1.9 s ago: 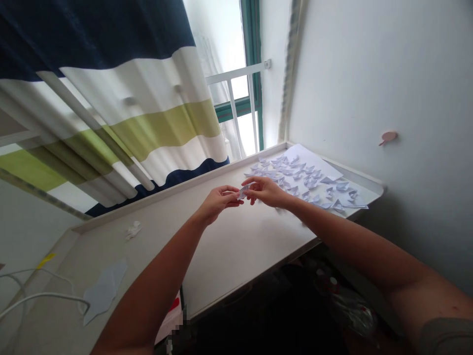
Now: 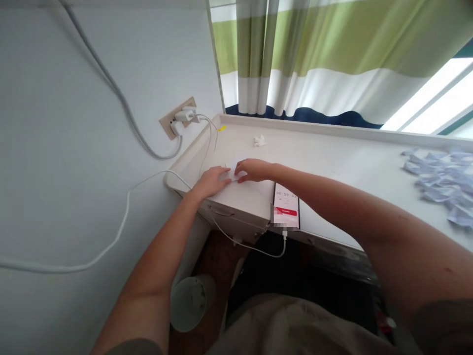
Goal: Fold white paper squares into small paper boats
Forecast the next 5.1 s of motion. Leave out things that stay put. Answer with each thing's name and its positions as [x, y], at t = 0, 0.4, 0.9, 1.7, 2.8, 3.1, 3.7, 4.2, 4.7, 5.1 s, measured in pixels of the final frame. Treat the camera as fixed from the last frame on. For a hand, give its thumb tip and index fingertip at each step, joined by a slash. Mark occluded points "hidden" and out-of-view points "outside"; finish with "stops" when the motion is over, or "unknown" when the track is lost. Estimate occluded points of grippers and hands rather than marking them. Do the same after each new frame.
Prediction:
white paper square: [234, 172] [238, 173] [266, 146] [344, 161] [340, 173] [341, 166] [340, 172] [340, 162] [339, 168] [343, 170]
left hand: [230, 179]/[231, 170] [230, 175]/[232, 170] [263, 148]/[257, 152] [349, 159]/[337, 159] [352, 170]/[348, 157] [355, 166]/[343, 169] [357, 167]/[340, 173] [361, 162]/[342, 171] [356, 163]/[348, 161] [356, 169]/[347, 165]
right hand: [239, 182]/[234, 177] [238, 171]/[234, 173] [271, 134]/[271, 123] [371, 155]/[351, 157] [359, 164]/[346, 169] [365, 159]/[350, 164] [366, 158]/[353, 179] [362, 159]/[353, 185] [366, 164]/[355, 162] [370, 159]/[359, 168]

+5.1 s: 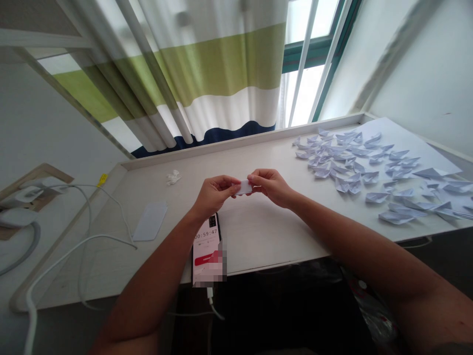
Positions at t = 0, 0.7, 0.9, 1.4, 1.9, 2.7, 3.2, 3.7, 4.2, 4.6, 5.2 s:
left hand: [245, 188]/[241, 184] [248, 188]/[245, 193] [249, 189]/[245, 194] [249, 186]/[247, 195] [239, 179]/[241, 185] [246, 186]/[244, 183] [245, 183]/[242, 182] [244, 180]/[239, 182] [241, 180]/[239, 179] [247, 183]/[244, 181] [248, 185]/[247, 179]
right hand: [246, 176]/[250, 184] [242, 185]/[244, 191] [240, 186]/[243, 191] [241, 184]/[246, 192] [246, 188]/[238, 185] [241, 192]/[242, 184] [243, 182]/[242, 178] [242, 192]/[237, 182] [241, 191]/[238, 181] [241, 192]/[238, 184] [242, 185]/[244, 186]

